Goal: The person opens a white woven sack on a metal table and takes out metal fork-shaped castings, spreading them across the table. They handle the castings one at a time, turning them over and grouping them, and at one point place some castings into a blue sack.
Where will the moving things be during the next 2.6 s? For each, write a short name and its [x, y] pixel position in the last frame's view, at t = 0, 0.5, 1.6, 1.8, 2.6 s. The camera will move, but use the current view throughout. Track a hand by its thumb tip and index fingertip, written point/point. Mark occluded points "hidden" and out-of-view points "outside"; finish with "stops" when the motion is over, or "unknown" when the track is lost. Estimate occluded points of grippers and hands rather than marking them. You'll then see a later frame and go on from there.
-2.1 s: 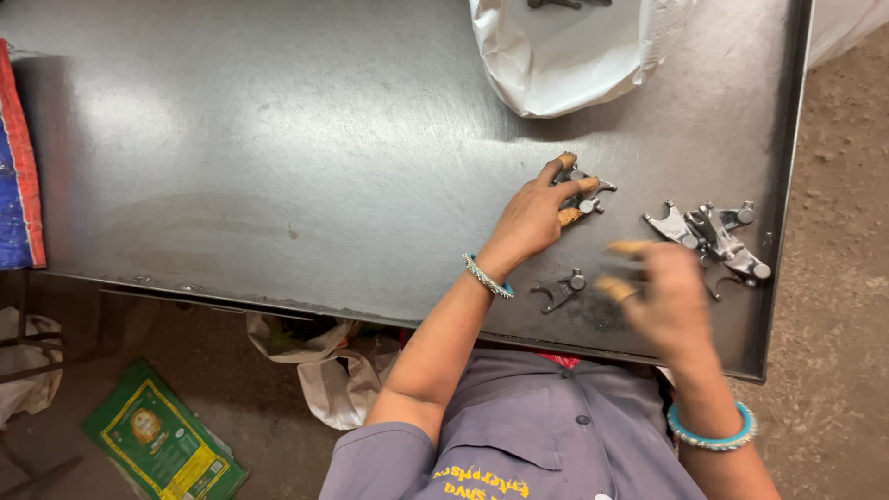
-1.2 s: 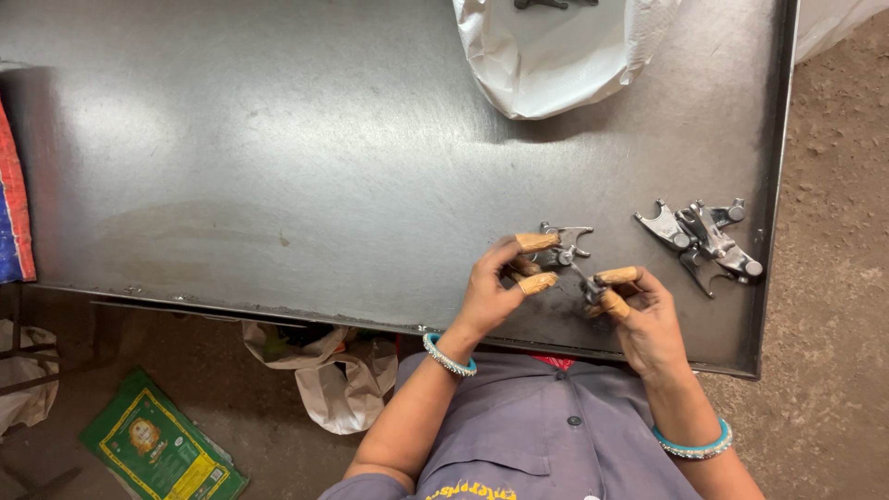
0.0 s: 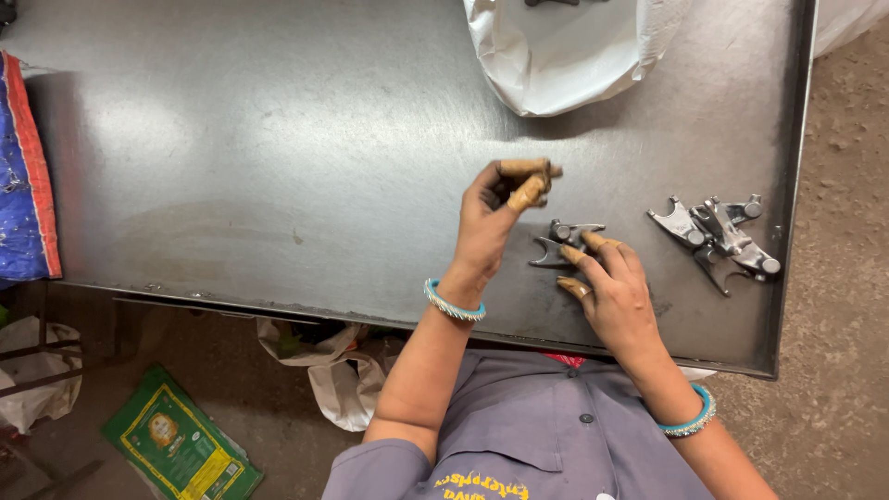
metal fork casting: [556, 254] [572, 272] [557, 267] [563, 123] hidden
metal fork casting: [575, 233] [575, 233] [575, 233] [578, 237] [600, 266]
left hand: [536, 188]/[538, 171] [542, 259]/[541, 240] [559, 258]/[551, 250] [541, 183]/[540, 162] [563, 276]/[559, 240]
right hand: [570, 284]/[571, 254] [582, 291]/[596, 278] [595, 267]/[595, 250] [577, 254]/[585, 227] [631, 264]/[623, 232]

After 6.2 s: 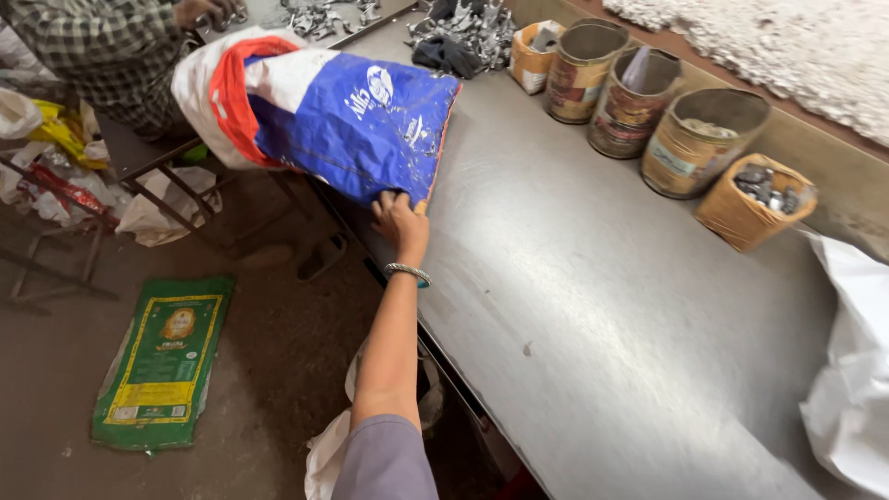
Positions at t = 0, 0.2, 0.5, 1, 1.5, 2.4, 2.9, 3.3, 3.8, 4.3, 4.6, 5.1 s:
blue sack with red trim: [333, 118] [363, 166] [478, 295] [758, 387] [801, 301] [590, 243] [77, 406] [196, 480] stops
metal fork casting: hidden hidden hidden hidden hidden hidden hidden hidden [703, 390] [674, 396] [672, 394] [668, 441]
metal fork casting: hidden hidden hidden hidden hidden hidden [574, 281] [574, 281] [622, 387] [672, 475] [676, 487] [676, 487]
metal fork casting: hidden hidden hidden hidden hidden [586, 322] [586, 322] [586, 322] [605, 417] [643, 495] [633, 499] [633, 499]
metal fork casting: hidden hidden hidden hidden hidden [610, 385] [610, 385] [610, 385] [607, 438] outside outside outside
left hand: [428, 189]/[413, 190] [487, 234]/[474, 233] [627, 413]/[611, 399] [751, 114]/[754, 92] [505, 65]/[495, 91] [322, 254]/[276, 252] [211, 372]/[151, 374] [580, 348]/[545, 251] [570, 438]/[610, 356] outside/[644, 436] [666, 418]/[676, 362] [655, 469]/[655, 412]

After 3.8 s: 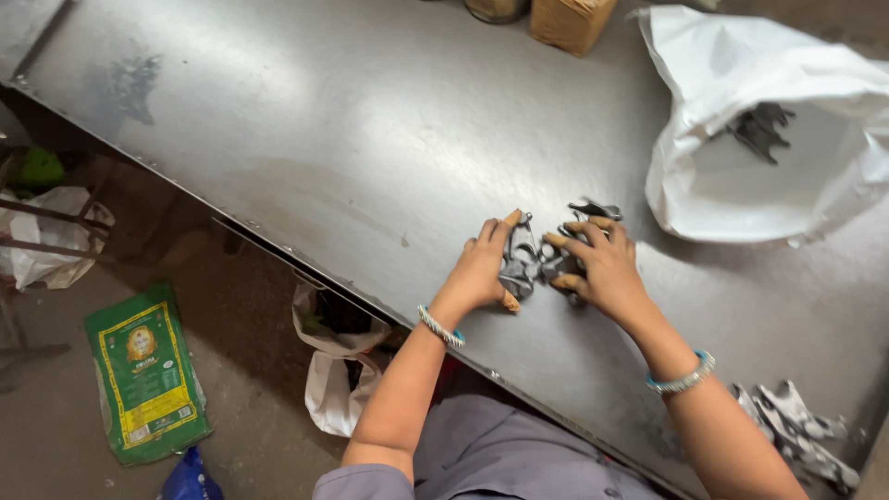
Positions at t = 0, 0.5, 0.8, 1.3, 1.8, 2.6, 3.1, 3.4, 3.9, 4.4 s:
metal fork casting: [594, 210] [573, 225] [572, 224] [569, 267] [570, 269] [570, 269] [570, 269] [578, 247] stops
metal fork casting: hidden [609, 319] [601, 324] [586, 380] [596, 399] [804, 407] [809, 411] [809, 411] [809, 411] hidden
metal fork casting: hidden [617, 354] [619, 357] [623, 362] [623, 362] [623, 362] [623, 362] [615, 356] [605, 372] [605, 372]
metal fork casting: hidden [649, 392] [655, 393] [665, 393] [665, 393] [665, 393] [654, 402] [647, 388] [646, 383] [811, 389]
metal fork casting: [520, 239] [567, 297] [570, 305] [570, 305] [570, 305] [570, 305] [577, 295] [586, 279] stops
metal fork casting: [515, 269] [558, 320] [553, 326] [553, 326] [553, 326] [553, 326] [564, 314] [576, 298] stops
metal fork casting: [517, 287] [550, 352] [544, 348] [544, 348] [544, 348] [544, 348] [562, 333] [574, 318] stops
left hand: [504, 297]/[514, 212] [575, 341]/[559, 270] [576, 247]/[572, 194] [572, 293]/[565, 245] [553, 378]/[532, 281] [548, 366]/[535, 279] [553, 341]/[544, 274] [568, 330]/[556, 260] [570, 332]/[564, 276] [562, 328]/[556, 298]
right hand: [555, 283]/[546, 237] [648, 379]/[643, 357] [590, 356]/[604, 321] [613, 430]/[594, 411] [580, 418]/[618, 397] [801, 421]/[822, 426] [614, 402]/[649, 396] [630, 405]/[655, 396] [643, 408]/[672, 386] [802, 399]/[814, 392]

